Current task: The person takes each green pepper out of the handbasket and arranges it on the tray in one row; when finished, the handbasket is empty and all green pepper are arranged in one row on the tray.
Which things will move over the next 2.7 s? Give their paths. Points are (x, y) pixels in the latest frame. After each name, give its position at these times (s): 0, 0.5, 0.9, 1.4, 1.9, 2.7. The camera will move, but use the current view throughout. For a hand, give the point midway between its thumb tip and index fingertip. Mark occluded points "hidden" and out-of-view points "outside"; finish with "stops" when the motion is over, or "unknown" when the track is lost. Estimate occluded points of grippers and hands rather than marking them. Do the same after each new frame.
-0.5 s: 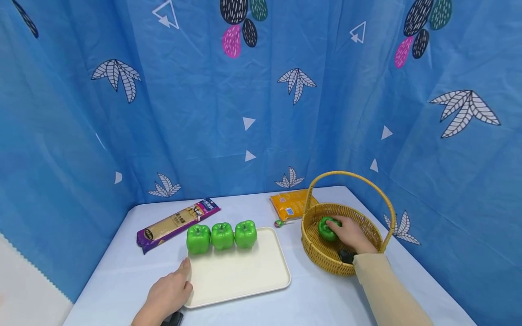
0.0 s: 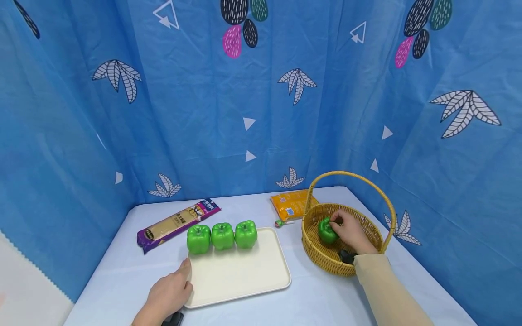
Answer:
green bell pepper: (329, 231) (329, 228) (329, 228) (330, 223) (315, 216) (269, 232)
right hand: (332, 224) (326, 230) (327, 230) (329, 223) (314, 218) (267, 235)

